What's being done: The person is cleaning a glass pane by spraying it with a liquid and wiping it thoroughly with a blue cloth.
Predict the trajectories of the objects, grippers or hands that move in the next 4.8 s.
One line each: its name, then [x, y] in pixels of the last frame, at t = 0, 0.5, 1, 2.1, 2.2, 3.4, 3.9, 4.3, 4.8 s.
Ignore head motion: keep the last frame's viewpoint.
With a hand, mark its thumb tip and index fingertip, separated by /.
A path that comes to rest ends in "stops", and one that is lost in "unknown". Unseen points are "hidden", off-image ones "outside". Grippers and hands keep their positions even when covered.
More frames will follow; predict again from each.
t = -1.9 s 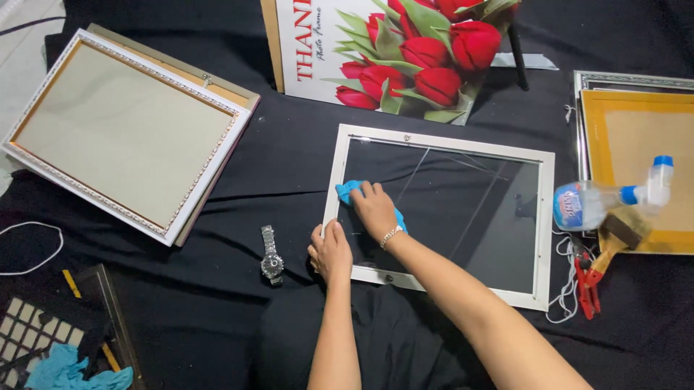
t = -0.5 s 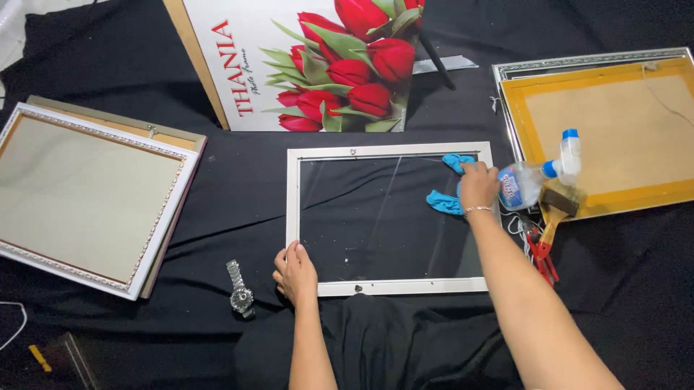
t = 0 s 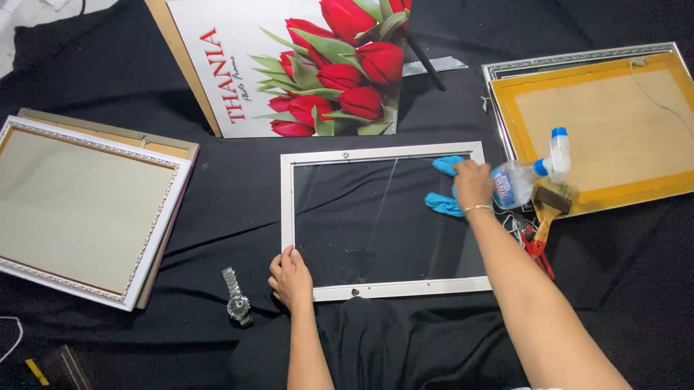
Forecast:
blue wiping cloth: [448, 185] [442, 184] [436, 181] [317, 230] [321, 228] [369, 258] [387, 246] [322, 263] [344, 272]
left hand: [294, 251]/[294, 248] [295, 250]/[295, 247] [297, 251]/[295, 248] [300, 251]/[296, 247] [301, 252]/[297, 247] [340, 266]/[325, 252] [385, 258]/[387, 257] [324, 268]/[325, 273] [338, 278]/[333, 260]
right hand: [460, 176]/[455, 170] [453, 179]/[444, 171] [434, 186]/[427, 176] [314, 240]/[302, 228] [321, 236]/[310, 228] [395, 261]/[395, 234] [436, 295]/[429, 290] [439, 297]/[435, 290] [435, 323]/[425, 313]

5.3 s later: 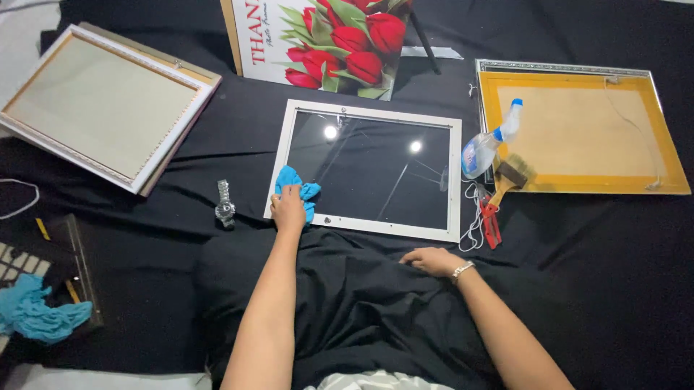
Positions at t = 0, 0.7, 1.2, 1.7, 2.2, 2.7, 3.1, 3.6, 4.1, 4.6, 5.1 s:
blue wiping cloth: [295, 192] [373, 200] [297, 180] [380, 197] [333, 175] [331, 178] [320, 185] [392, 192] [371, 187] [413, 192] [410, 190]
left hand: [302, 201]/[301, 190] [387, 204]/[396, 199] [293, 199]/[301, 184] [399, 197]/[406, 194] [325, 185]/[334, 182] [326, 194]/[330, 187] [324, 199]/[322, 192] [390, 204]/[398, 193] [369, 200]/[383, 194] [425, 214]/[437, 209] [426, 221]/[435, 214]
right hand: [415, 263]/[403, 264] [416, 234]/[410, 236] [450, 219]/[464, 208] [449, 218]/[464, 207] [452, 216]/[464, 209] [453, 216]/[464, 209] [454, 215]/[464, 209] [453, 212]/[464, 207] [448, 212]/[459, 205] stops

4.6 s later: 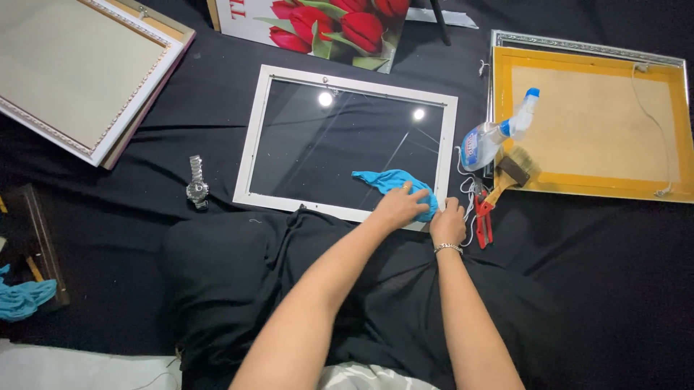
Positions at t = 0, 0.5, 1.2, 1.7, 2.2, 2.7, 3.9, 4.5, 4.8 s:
blue wiping cloth: [399, 187] [395, 185] [401, 188] [337, 168] [383, 189] [368, 183] [252, 186] [386, 193] [407, 194]
left hand: [410, 212]/[424, 207] [411, 220]/[420, 213] [423, 217]/[427, 213] [351, 187]/[353, 189] [417, 207]/[420, 209] [384, 200]/[388, 202] [274, 179]/[272, 172] [414, 208]/[410, 179] [428, 212]/[434, 190]

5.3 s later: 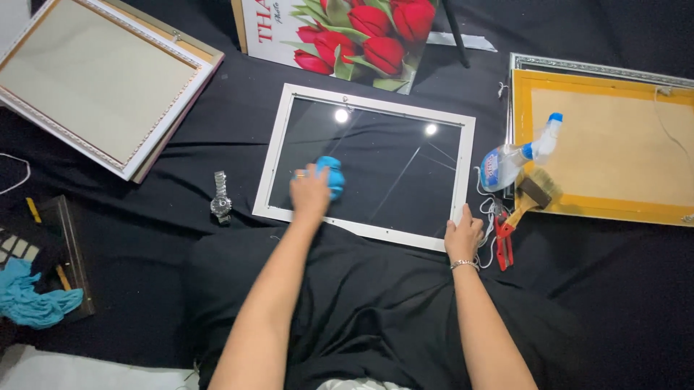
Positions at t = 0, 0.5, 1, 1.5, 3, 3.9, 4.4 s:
blue wiping cloth: [329, 178] [311, 179] [421, 196] [362, 174] [367, 141] [297, 121] [303, 136]
left hand: [322, 185]/[325, 170] [328, 183]/[322, 168] [456, 205]/[456, 186] [358, 181]/[358, 173] [366, 153]/[370, 152] [307, 125]/[301, 109] [322, 135]/[314, 115]

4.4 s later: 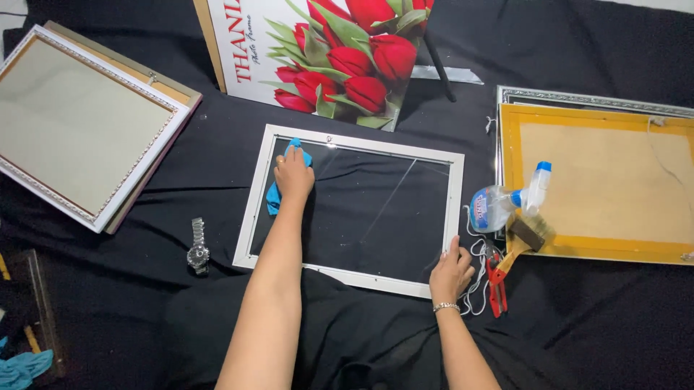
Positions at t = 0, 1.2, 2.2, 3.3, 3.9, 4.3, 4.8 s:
blue wiping cloth: [287, 173] [407, 191] [402, 192] [404, 197] [403, 196] [403, 201] [404, 201]
left hand: [306, 171]/[298, 151] [442, 189]/[455, 169] [438, 178]/[441, 176] [434, 193]/[446, 184] [431, 197]/[444, 190] [427, 210]/[432, 204] [419, 208]/[425, 197]

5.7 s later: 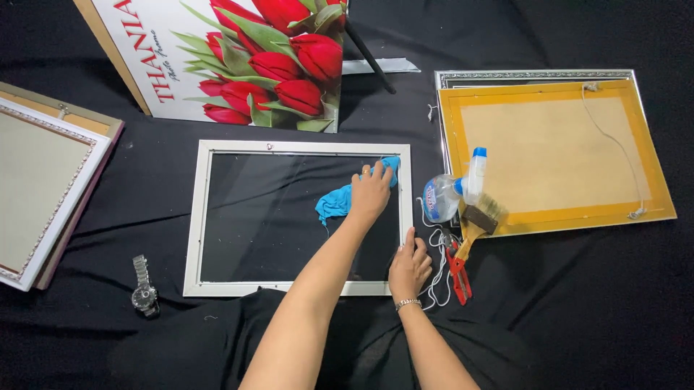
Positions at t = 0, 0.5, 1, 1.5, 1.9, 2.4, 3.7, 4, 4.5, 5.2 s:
blue wiping cloth: [351, 192] [356, 189] [356, 199] [356, 193] [356, 216] [356, 225] [352, 256] [353, 269] [316, 255] [331, 245]
left hand: [383, 187]/[387, 169] [394, 182]/[398, 162] [388, 205]/[395, 187] [393, 184]/[396, 164] [387, 220]/[397, 207] [390, 227]/[396, 207] [383, 261]/[392, 251] [388, 288]/[389, 285] [321, 271]/[339, 274] [351, 271]/[372, 276]

